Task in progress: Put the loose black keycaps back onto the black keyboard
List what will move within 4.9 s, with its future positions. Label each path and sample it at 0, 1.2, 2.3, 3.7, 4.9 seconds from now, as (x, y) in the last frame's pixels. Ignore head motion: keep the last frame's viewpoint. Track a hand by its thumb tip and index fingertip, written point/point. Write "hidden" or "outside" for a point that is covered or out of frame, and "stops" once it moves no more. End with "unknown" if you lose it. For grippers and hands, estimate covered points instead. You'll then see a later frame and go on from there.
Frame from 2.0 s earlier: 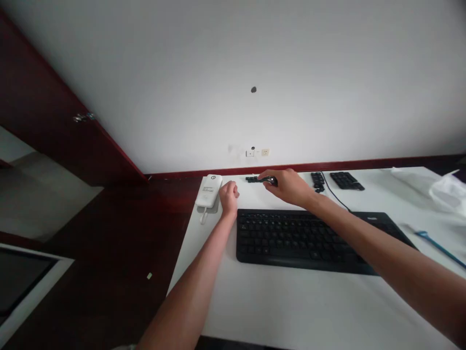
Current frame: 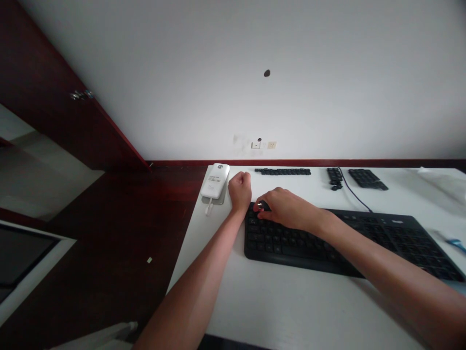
black keycap puller with metal tip: (263, 206) (322, 178) (457, 214) (447, 210) (369, 198)
left hand: (246, 173)/(243, 186) (247, 174)/(245, 187) (244, 175)/(246, 181) (252, 176)/(251, 186) (254, 185)/(254, 190)
right hand: (261, 214)/(258, 214) (295, 182)/(306, 192) (423, 202)/(434, 219) (406, 201)/(429, 221) (370, 177)/(373, 190)

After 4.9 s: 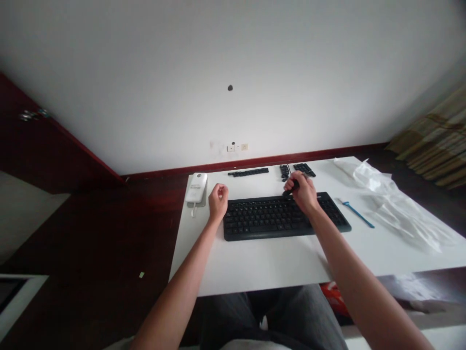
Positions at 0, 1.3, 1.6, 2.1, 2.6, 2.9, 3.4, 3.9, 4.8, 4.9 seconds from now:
black keycap puller with metal tip: (294, 186) (233, 191) (231, 194) (231, 197) (231, 197) (238, 190) (258, 188) (259, 173) (245, 186) (250, 188)
small black keycap: hidden hidden hidden hidden hidden hidden (253, 191) (245, 188) (234, 184) (237, 185)
left hand: (226, 188)/(227, 192) (220, 211)/(226, 207) (220, 211)/(226, 210) (221, 211)/(225, 210) (221, 211)/(225, 210) (221, 209)/(226, 204) (226, 196)/(224, 191) (219, 181)/(223, 184) (219, 181)/(220, 181) (219, 181)/(220, 181)
right hand: (292, 173)/(296, 181) (219, 189)/(230, 201) (218, 193)/(228, 205) (219, 195)/(229, 207) (219, 196)/(229, 206) (226, 189)/(237, 198) (262, 170)/(269, 183) (250, 172)/(248, 168) (248, 189)/(237, 184) (252, 190)/(242, 186)

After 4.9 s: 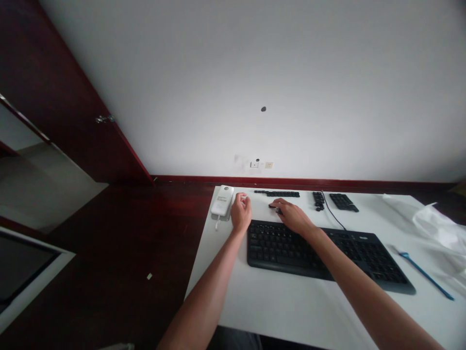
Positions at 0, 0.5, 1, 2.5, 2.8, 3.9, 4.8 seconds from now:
black keycap puller with metal tip: (278, 210) (280, 211) (281, 218) (273, 229) (273, 229) (286, 215) (278, 209)
small black keycap: (271, 206) (281, 209) stops
right hand: (280, 213)/(269, 207) (277, 212)/(270, 207) (274, 221)/(270, 219) (266, 233)/(262, 233) (265, 234)/(262, 233) (269, 213)/(272, 220) (264, 203)/(274, 216)

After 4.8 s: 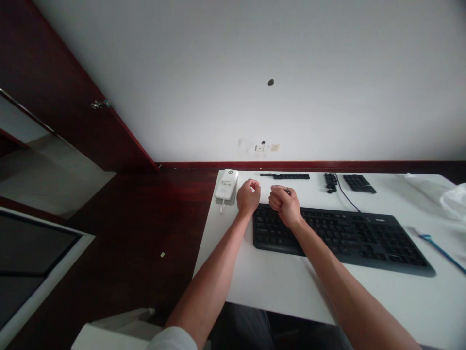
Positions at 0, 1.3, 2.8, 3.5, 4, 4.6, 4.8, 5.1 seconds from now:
black keycap puller with metal tip: (287, 192) (273, 197) (304, 190) (300, 193) (298, 194) (297, 193) (297, 193) (294, 195)
right hand: (271, 185)/(282, 198) (259, 195)/(269, 210) (293, 192)/(293, 187) (292, 197)/(290, 192) (290, 196)/(288, 190) (293, 197)/(286, 189) (293, 196)/(286, 191) (287, 198)/(280, 195)

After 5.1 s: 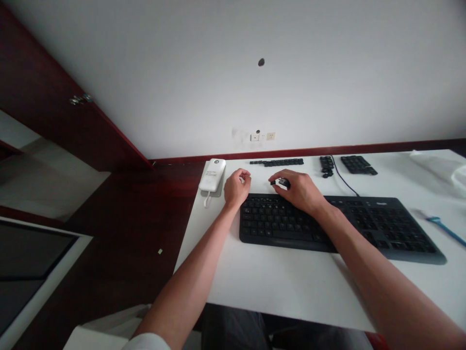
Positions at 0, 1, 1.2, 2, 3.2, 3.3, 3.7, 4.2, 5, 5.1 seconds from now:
black keycap puller with metal tip: (284, 182) (274, 196) (274, 196) (274, 195) (281, 169) (280, 170) (274, 181) (268, 184) stops
small black keycap: (272, 183) (264, 207) (264, 208) (264, 207) hidden hidden hidden hidden hidden hidden
right hand: (276, 186)/(269, 182) (269, 205)/(262, 204) (269, 205)/(262, 204) (267, 206)/(263, 204) (260, 171)/(278, 181) (260, 172)/(278, 182) (257, 183)/(270, 193) (253, 189)/(267, 199) (251, 190)/(266, 199) (252, 186)/(266, 195)

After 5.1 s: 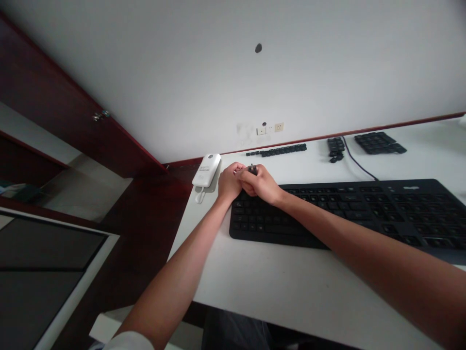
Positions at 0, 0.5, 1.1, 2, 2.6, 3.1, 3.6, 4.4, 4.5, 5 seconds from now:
black keycap puller with metal tip: (253, 170) (255, 164) (254, 165) (260, 154) (273, 155) (272, 158) (270, 159) (269, 170) (266, 173) (260, 184)
small black keycap: (264, 154) (264, 154) (264, 154) (264, 154) (264, 154) (263, 155) (262, 164) (266, 185) (265, 189) (260, 198)
right hand: (237, 176)/(252, 185) (237, 167)/(245, 176) (236, 167)/(246, 176) (243, 158)/(253, 167) (273, 156)/(260, 152) (272, 160)/(263, 158) (265, 164)/(259, 161) (275, 186)/(270, 185) (273, 191)/(267, 188) (270, 199)/(266, 197)

